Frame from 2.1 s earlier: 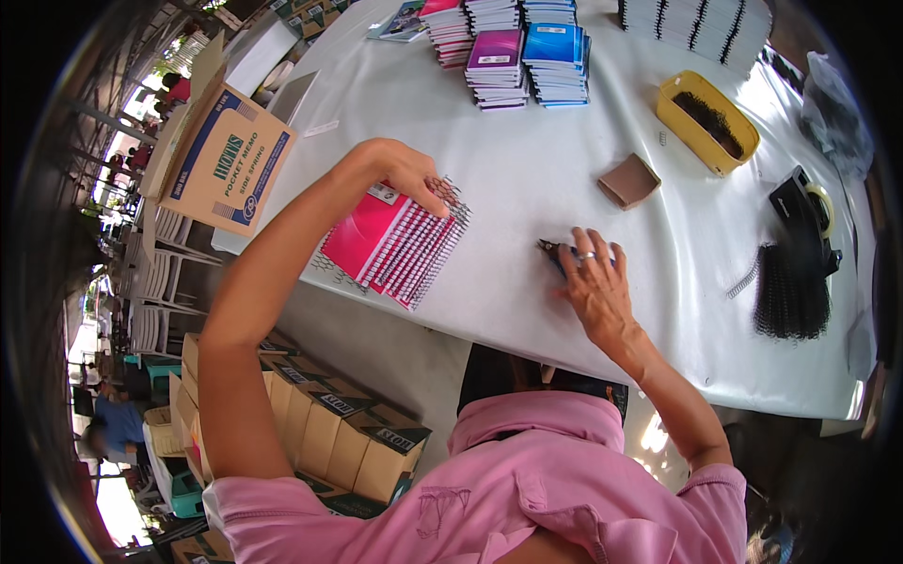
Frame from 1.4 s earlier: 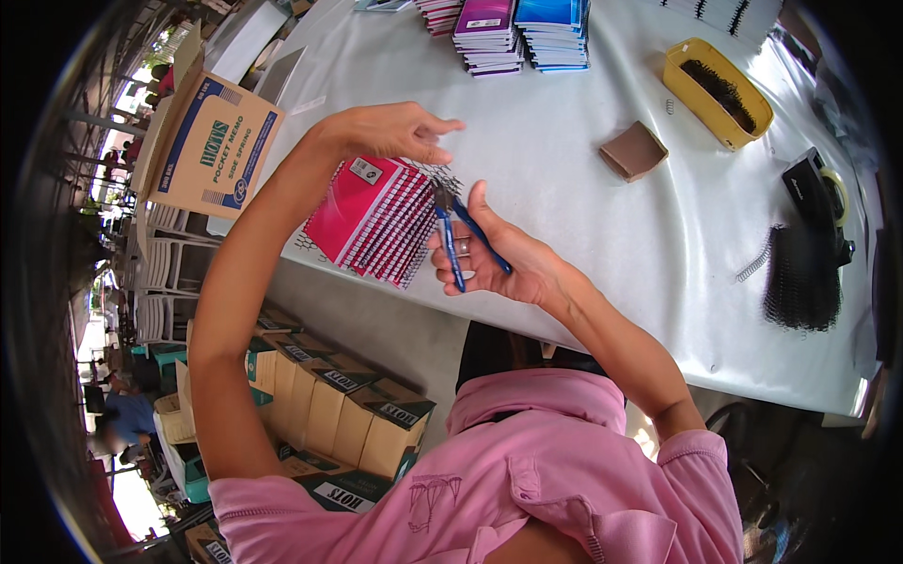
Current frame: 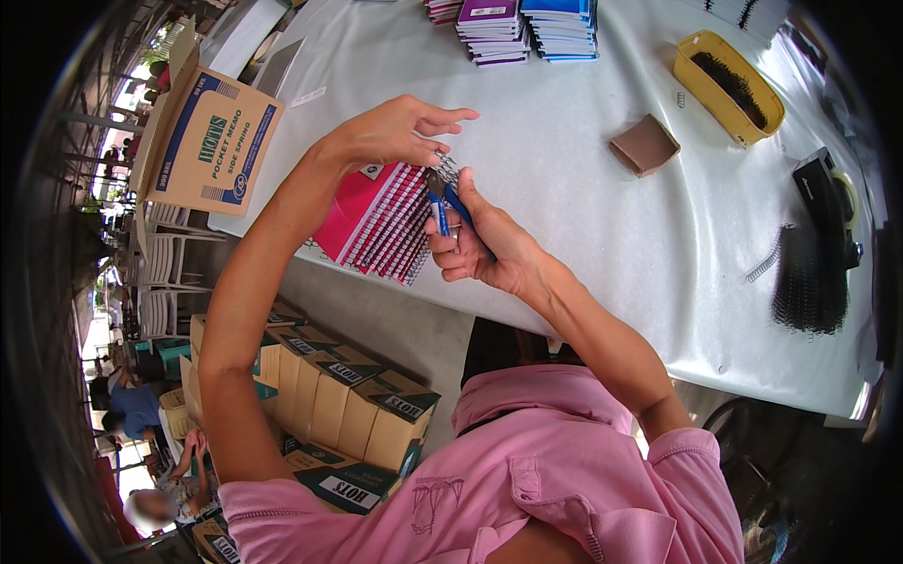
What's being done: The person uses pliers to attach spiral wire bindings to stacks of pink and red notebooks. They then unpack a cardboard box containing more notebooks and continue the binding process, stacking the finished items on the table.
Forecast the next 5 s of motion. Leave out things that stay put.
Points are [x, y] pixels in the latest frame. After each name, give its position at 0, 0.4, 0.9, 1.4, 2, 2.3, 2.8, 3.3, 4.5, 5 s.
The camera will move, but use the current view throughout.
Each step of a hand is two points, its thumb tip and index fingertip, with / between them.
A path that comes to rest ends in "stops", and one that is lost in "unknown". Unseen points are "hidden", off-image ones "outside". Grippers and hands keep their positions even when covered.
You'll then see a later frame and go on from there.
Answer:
blue-handled pliers: [446, 206] [454, 227] [459, 232] [457, 228] [456, 220] [462, 236] [468, 235] [467, 238] [471, 233] [468, 228]
left hand: [429, 161]/[474, 118] [434, 167]/[480, 128] [438, 174]/[488, 144] [448, 182]/[483, 163] [451, 186]/[482, 162] [449, 186]/[484, 163] [445, 185]/[479, 165] [446, 176]/[473, 161] [455, 172]/[462, 169] [457, 178]/[465, 169]
right hand: [469, 168]/[431, 233] [474, 179]/[430, 243] [478, 187]/[438, 249] [479, 191]/[449, 254] [478, 188]/[454, 247] [481, 193]/[444, 252] [487, 194]/[447, 251] [484, 198]/[450, 253] [485, 202]/[460, 256] [480, 200]/[458, 251]

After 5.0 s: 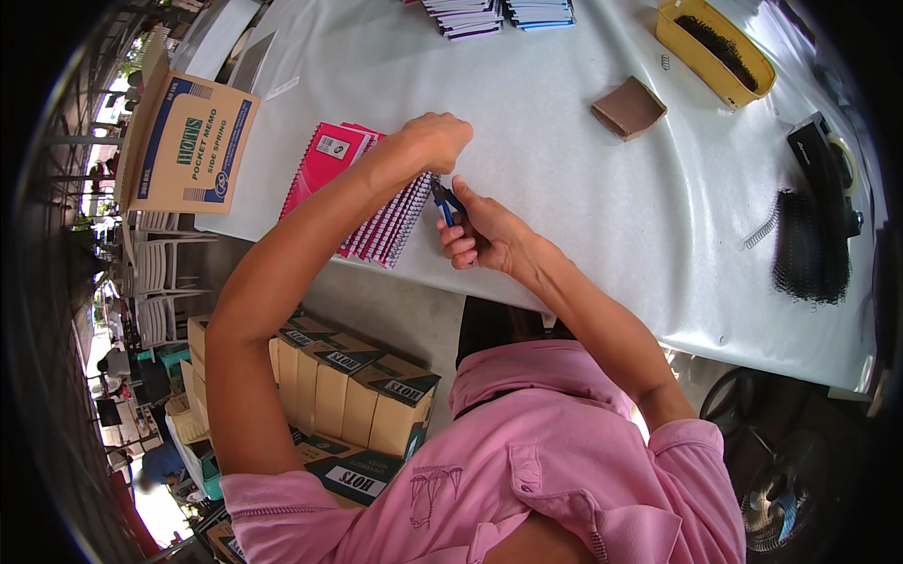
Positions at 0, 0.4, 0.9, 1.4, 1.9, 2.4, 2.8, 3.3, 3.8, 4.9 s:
blue-handled pliers: [449, 204] [451, 218] [467, 210] [586, 150] [586, 150] [586, 150] [575, 143] [513, 186] [353, 177] [345, 200]
stack of pink spiral notebooks: [361, 197] [361, 196] [361, 196] [356, 196] [356, 196] [354, 197] [340, 188] [340, 188] [348, 173] [346, 170]
left hand: [435, 154]/[443, 145] [434, 153]/[440, 146] [436, 150]/[457, 132] [450, 132]/[461, 83] [307, 275]/[247, 279] [405, 249]/[329, 249] [372, 247]/[308, 247] [320, 223]/[281, 214] [364, 179]/[348, 151] [376, 189]/[344, 148]
right hand: [459, 175]/[439, 229] [462, 181]/[435, 228] [473, 178]/[472, 231] [455, 193]/[470, 138] [517, 125]/[527, 114] [699, 14]/outside [574, 155]/[597, 142] [529, 194]/[510, 166] [382, 154]/[348, 155] [370, 169]/[356, 170]

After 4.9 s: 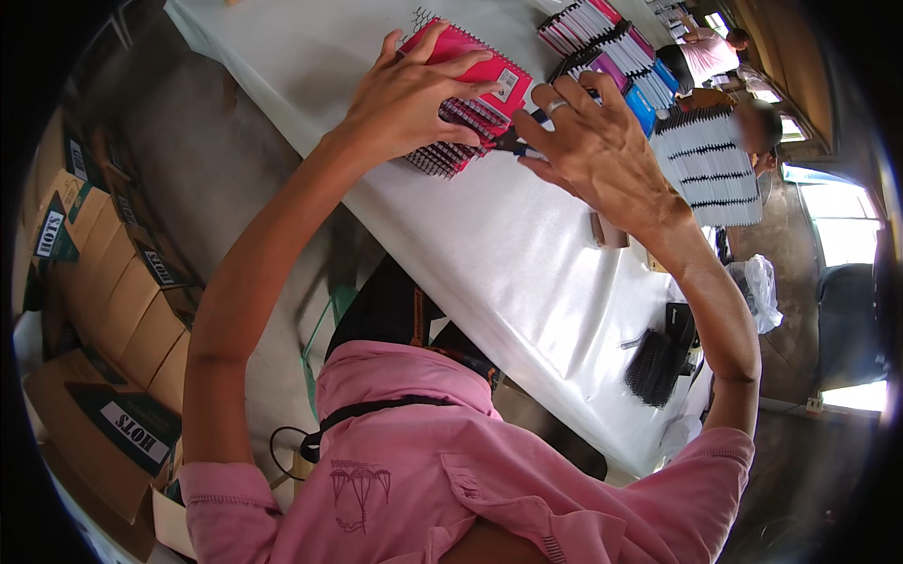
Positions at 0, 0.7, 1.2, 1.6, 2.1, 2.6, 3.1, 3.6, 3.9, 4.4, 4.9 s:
blue-handled pliers: [522, 138] [500, 151] [483, 161] [476, 157] [467, 161] hidden hidden hidden hidden hidden hidden
stack of pink spiral notebooks: [460, 97] [456, 95] [456, 95] [457, 93] [456, 93] [454, 95] [451, 95] [449, 95] [447, 95] [447, 91] [443, 89]
left hand: [466, 136]/[489, 86] [453, 142]/[491, 85] [445, 148]/[495, 85] [441, 148]/[497, 81] [446, 143]/[497, 74] [430, 151]/[497, 85] [428, 160]/[492, 86] stops
right hand: [543, 139]/[532, 127] [523, 146]/[512, 139] [511, 148]/[498, 140] [522, 177]/[513, 167] [513, 178]/[499, 169] [504, 171]/[491, 165] [495, 172]/[480, 164] [482, 171]/[468, 169] [490, 191]/[484, 183] [472, 172]/[455, 165] [476, 193]/[469, 181]

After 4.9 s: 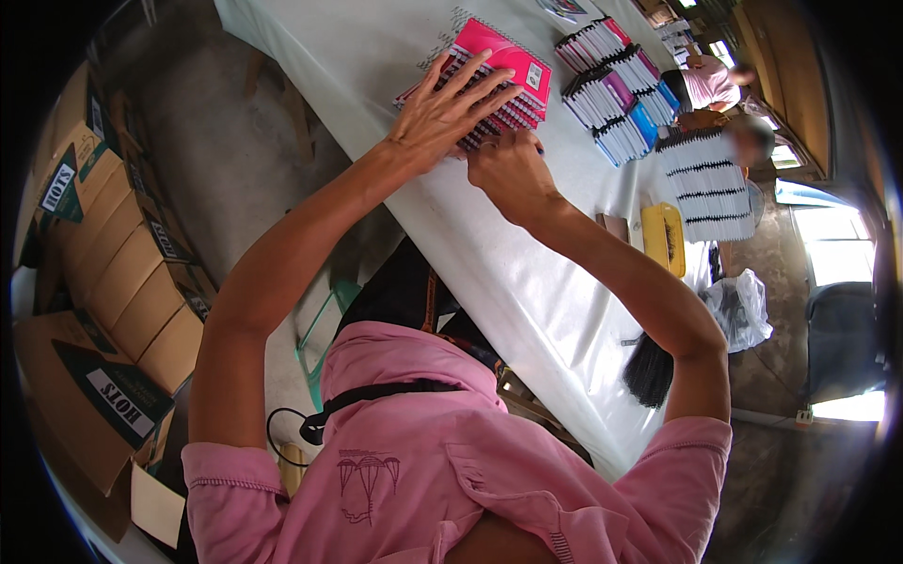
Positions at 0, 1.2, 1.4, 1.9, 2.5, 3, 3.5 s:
blue-handled pliers: hidden [546, 223] [573, 227] stops
stack of pink spiral notebooks: [483, 86] [486, 88] [493, 90] [493, 94] [478, 95] [473, 96] [467, 99]
left hand: [458, 146]/[521, 89] [453, 152]/[514, 89] [463, 151]/[512, 82] [447, 54]/[416, 34] [415, 62]/[397, 86] [417, 56]/[413, 83] [379, 88]/[377, 109]
right hand: [503, 181]/[497, 171] [533, 237]/[557, 212] [567, 108]/[568, 95] [540, 21]/[510, 42] [572, 93]/[504, 82] [563, 98]/[502, 94] [580, 62]/[539, 77]

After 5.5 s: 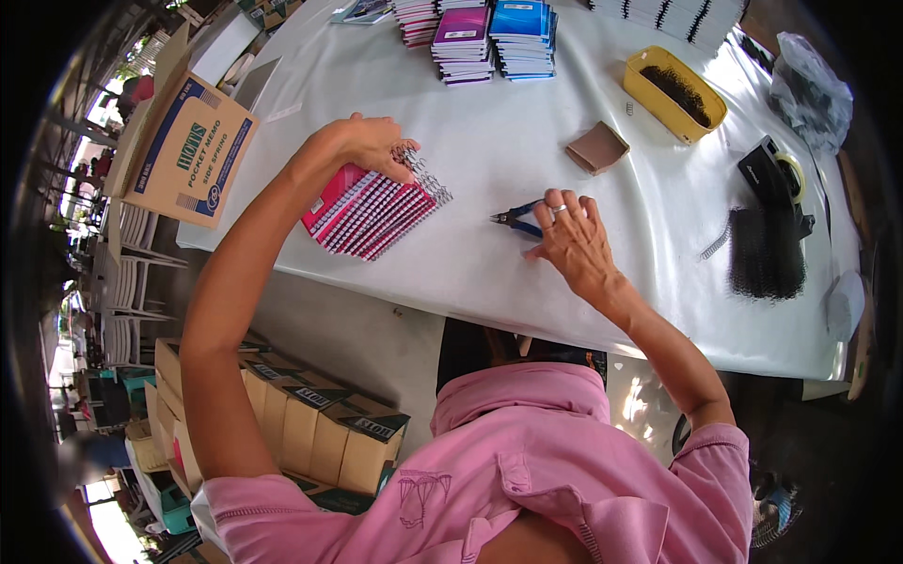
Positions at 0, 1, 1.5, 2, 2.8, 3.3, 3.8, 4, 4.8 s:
blue-handled pliers: [523, 219] [413, 212] [410, 186] [420, 205] [422, 218] [418, 213] [421, 218] [417, 213] [427, 207]
stack of pink spiral notebooks: [374, 204] [358, 203] [355, 203] [355, 205] [354, 208] [353, 207] [356, 208] [361, 206] [363, 205]
left hand: [411, 190]/[407, 149] [397, 161]/[445, 120] [397, 160]/[438, 115] [395, 160]/[437, 122] [399, 167]/[456, 132] [398, 169]/[459, 138] [400, 176]/[459, 146] [404, 176]/[463, 152] [413, 179]/[444, 167]
right hand: [536, 247]/[536, 214] [423, 170]/[383, 230] [423, 166]/[391, 221] [436, 170]/[389, 228] [436, 183]/[391, 240] [432, 179]/[395, 234] [435, 185]/[397, 239] [436, 193]/[406, 246] [442, 188]/[416, 236]

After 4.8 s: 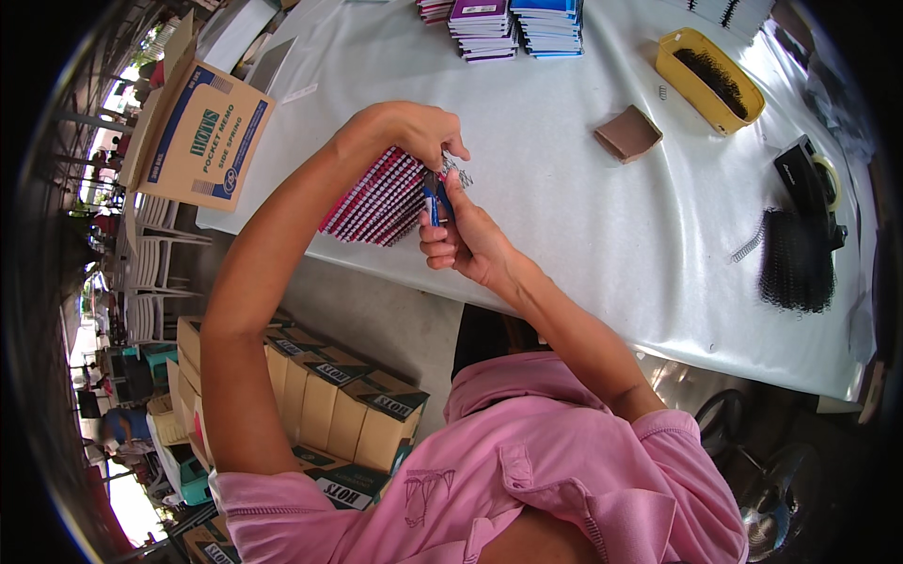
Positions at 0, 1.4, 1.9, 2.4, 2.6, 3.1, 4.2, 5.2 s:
blue-handled pliers: [433, 202] [447, 226] [450, 234] [452, 233] [459, 215] [458, 221] [623, 200] [632, 197]
left hand: [427, 164]/[461, 150] [436, 174]/[457, 158] [439, 180]/[460, 165] [443, 178]/[458, 166] [447, 175]/[460, 167] [447, 176]/[463, 169] [371, 216]/[357, 165] [386, 237]/[353, 220]
right hand: [458, 174]/[428, 225] [468, 186]/[431, 238] [471, 194]/[430, 244] [472, 192]/[434, 240] [474, 192]/[444, 234] [475, 195]/[444, 232] [467, 209]/[472, 189] [638, 187]/[664, 174]

